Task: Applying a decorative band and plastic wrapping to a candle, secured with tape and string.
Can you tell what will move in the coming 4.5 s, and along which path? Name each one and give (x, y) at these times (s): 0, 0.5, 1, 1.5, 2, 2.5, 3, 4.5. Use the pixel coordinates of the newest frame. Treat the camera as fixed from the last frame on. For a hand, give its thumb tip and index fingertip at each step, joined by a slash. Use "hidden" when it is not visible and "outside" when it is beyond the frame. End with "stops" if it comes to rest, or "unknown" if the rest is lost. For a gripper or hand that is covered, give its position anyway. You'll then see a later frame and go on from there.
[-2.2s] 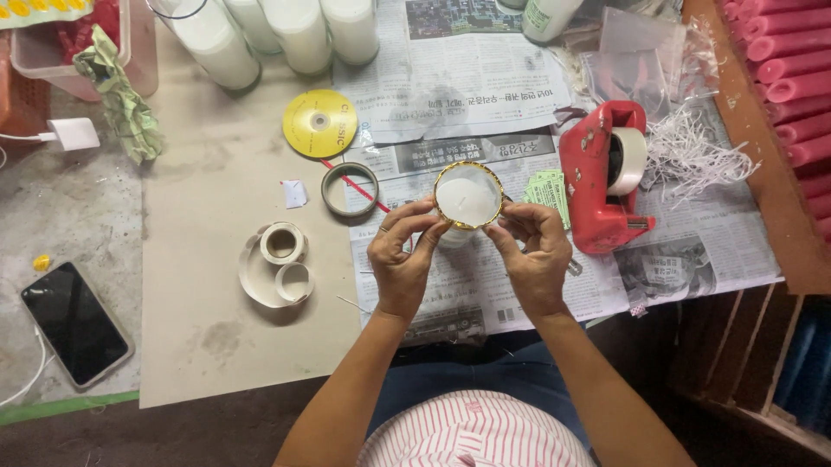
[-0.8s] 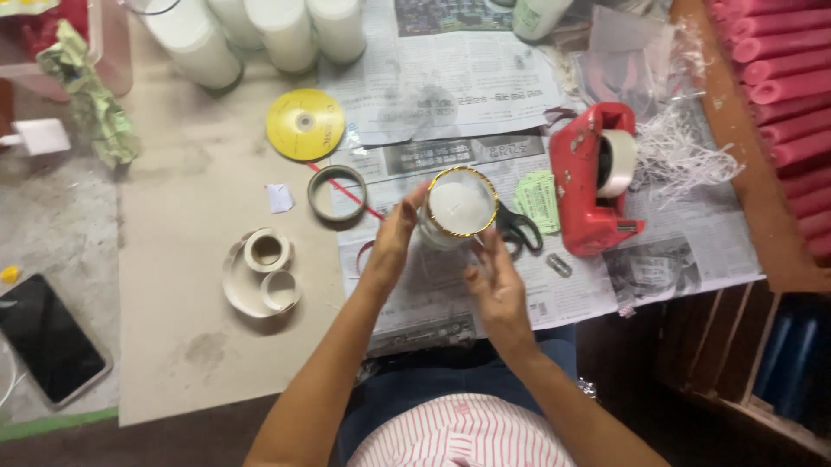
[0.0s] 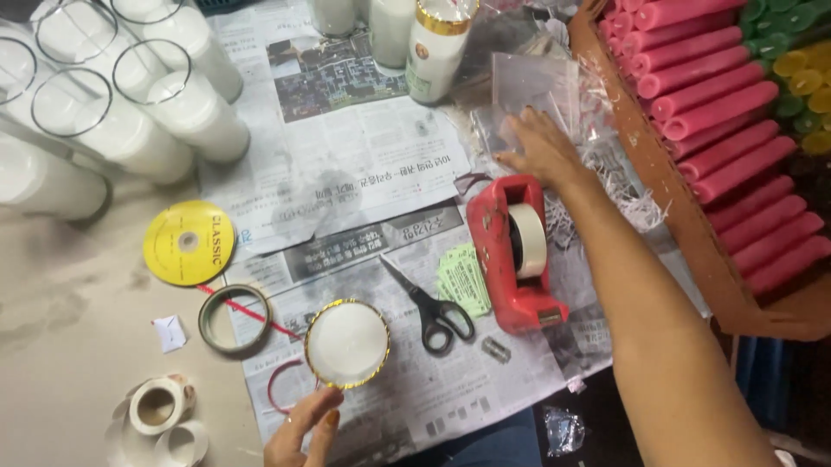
clear plastic wrapping sheet: (535, 99) (533, 117) (646, 62) (717, 91) (765, 198) (605, 450) (424, 457) outside
left hand: (333, 413)/(335, 392) (336, 414)/(337, 397) (344, 449)/(345, 423) outside/(403, 461) (593, 309)/(489, 180) outside/(433, 461) outside outside
right hand: (497, 158)/(504, 134) (561, 89)/(573, 111) outside outside outside (821, 138)/(812, 142) (726, 74)/(736, 48) outside/(371, 430)

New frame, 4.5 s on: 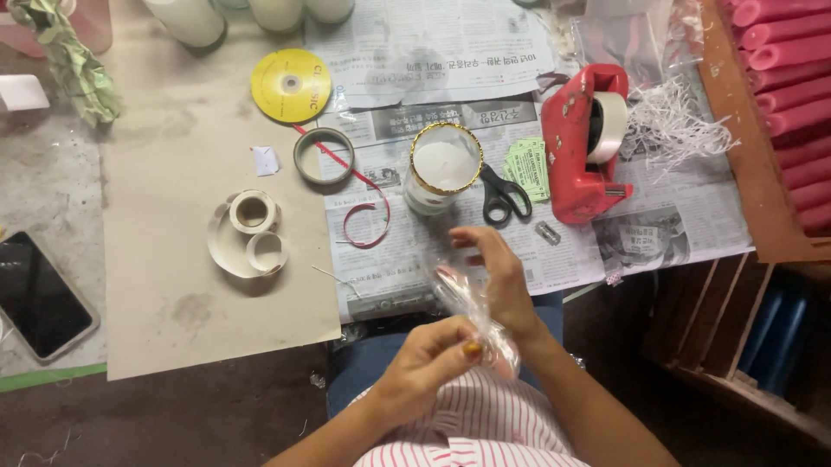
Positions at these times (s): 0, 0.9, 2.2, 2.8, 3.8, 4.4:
white glass candle with gold band: (441, 169) (441, 169) (512, 183) (461, 195) (442, 176) (448, 184)
clear plastic wrapping sheet: (473, 315) (446, 279) (442, 217) (439, 228) (432, 225) (435, 221)
left hand: (476, 348)/(480, 362) (426, 312)/(425, 324) (435, 208)/(443, 180) (422, 213)/(442, 163) (402, 192)/(396, 181) (399, 167)/(400, 168)
right hand: (437, 270)/(451, 234) (461, 266)/(473, 245) (553, 191)/(588, 171) (445, 213)/(492, 150) (470, 183)/(464, 176) (471, 169)/(470, 169)

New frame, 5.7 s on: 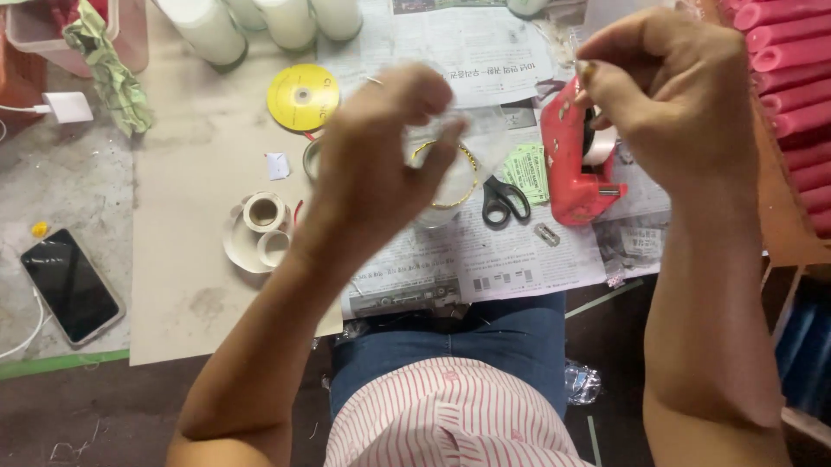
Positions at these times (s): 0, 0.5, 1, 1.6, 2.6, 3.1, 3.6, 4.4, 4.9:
white glass candle with gold band: (444, 184) (444, 184) (409, 179) (402, 192) (434, 218) stops
clear plastic wrapping sheet: (483, 143) (484, 166) (413, 169) (393, 190) (415, 219) (415, 212) (423, 216) (428, 212) (428, 212)
left hand: (459, 122)/(443, 114) (466, 119)/(440, 147) (408, 96)/(402, 135) (303, 134)/(325, 164) (362, 269)/(344, 249) (308, 195)/(301, 206) (324, 191)/(294, 170) (401, 217)/(400, 200) (401, 209)/(393, 218)
right hand: (591, 64)/(580, 55) (561, 181)/(553, 179) (470, 205)/(464, 181) (491, 192)/(483, 190) (525, 203)/(523, 205) (523, 200)/(528, 199) (526, 194)/(534, 190) (474, 217)/(473, 192) (482, 203)/(482, 199)

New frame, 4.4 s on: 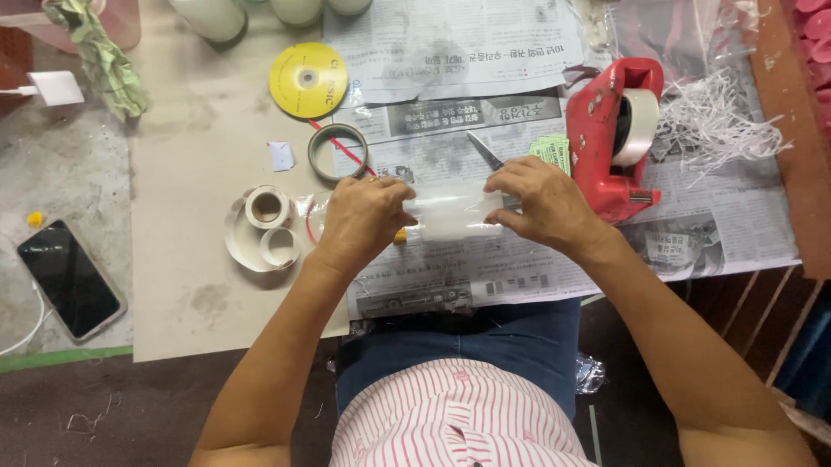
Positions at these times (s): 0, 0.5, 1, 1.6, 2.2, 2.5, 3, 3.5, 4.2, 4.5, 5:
white glass candle with gold band: (449, 213) (450, 214) (448, 216) (447, 232) (444, 232) (444, 228) (452, 226) stops
clear plastic wrapping sheet: (439, 211) (440, 212) (437, 214) (437, 229) (434, 228) (434, 222) (444, 225) stops
left hand: (411, 216)/(410, 198) (411, 209)/(402, 218) (411, 209)/(400, 219) (405, 232)/(391, 241) (401, 221)/(384, 235) (389, 214)/(391, 214) (422, 253)/(419, 215) (409, 264)/(417, 219) stops
right hand: (489, 217)/(488, 191) (498, 205)/(499, 201) (497, 205)/(498, 202) (497, 224)/(503, 222) (494, 216)/(505, 217) (498, 209)/(508, 213) (510, 202)/(516, 211) (695, 177)/(694, 179) (650, 217)/(650, 212) (596, 237)/(595, 240) (500, 218)/(498, 211)

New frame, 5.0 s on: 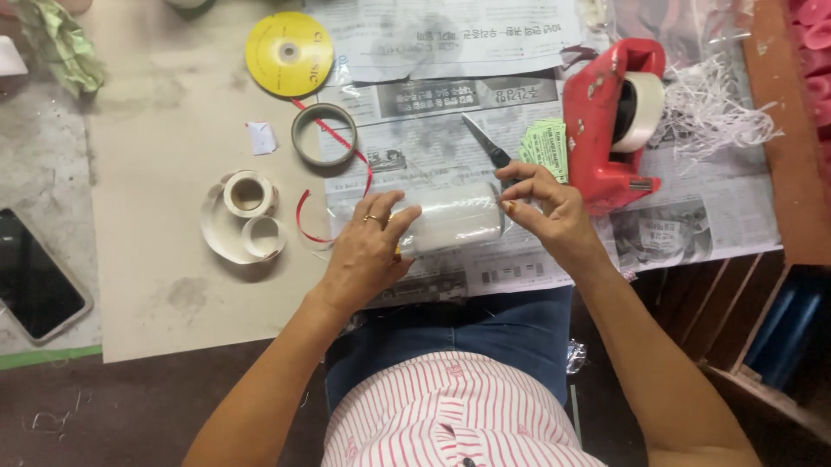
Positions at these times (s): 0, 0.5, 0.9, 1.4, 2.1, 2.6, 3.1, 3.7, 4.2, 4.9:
white glass candle with gold band: (449, 221) (448, 221) (445, 221) (449, 222) (447, 222) (443, 223) (424, 228) (428, 229) (448, 231) (482, 179)
clear plastic wrapping sheet: (441, 221) (441, 222) (437, 220) (441, 222) (439, 222) (435, 224) (417, 229) (421, 229) (442, 233) (485, 169)
left hand: (404, 260)/(417, 210) (403, 256)/(417, 212) (406, 256)/(411, 211) (408, 257)/(411, 211) (408, 257)/(410, 209) (407, 261)/(399, 205) (410, 261)/(394, 204) (413, 267)/(377, 192) (478, 220)/(459, 195) (473, 227)/(447, 154)
right hand: (504, 209)/(502, 202) (477, 197)/(486, 169) (507, 151)/(512, 138) (644, 172)/(641, 172) (628, 207)/(626, 212) (500, 256)/(493, 246) (403, 227)/(406, 214) (398, 186)/(398, 170) (454, 249)/(449, 254) (462, 232)/(492, 181)

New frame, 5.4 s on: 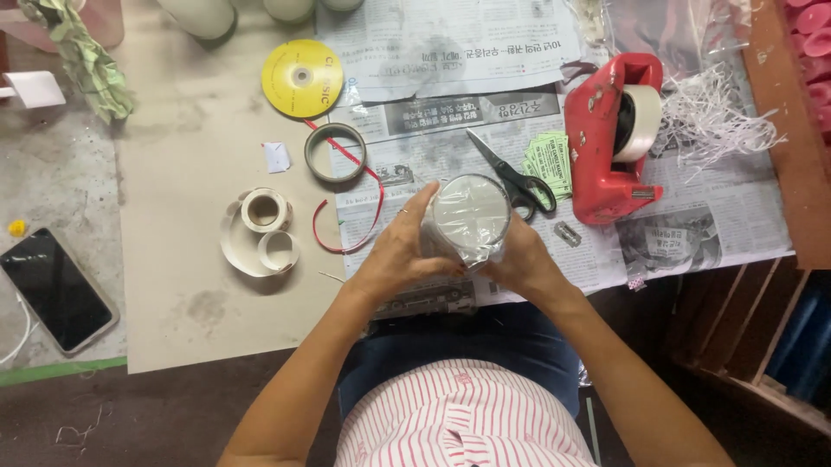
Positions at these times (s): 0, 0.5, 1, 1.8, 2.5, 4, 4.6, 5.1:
left hand: (462, 274)/(436, 182) (471, 221)/(471, 163) (469, 211)/(477, 169) (476, 235)/(478, 204) (475, 227)/(470, 206) (472, 214)/(467, 209) stops
right hand: (457, 253)/(479, 209) (482, 245)/(484, 215) (480, 233)/(460, 236) (472, 222)/(464, 221) (646, 184)/(644, 179) (480, 228)/(488, 214) (464, 191)/(474, 154) (685, 157)/(684, 157)

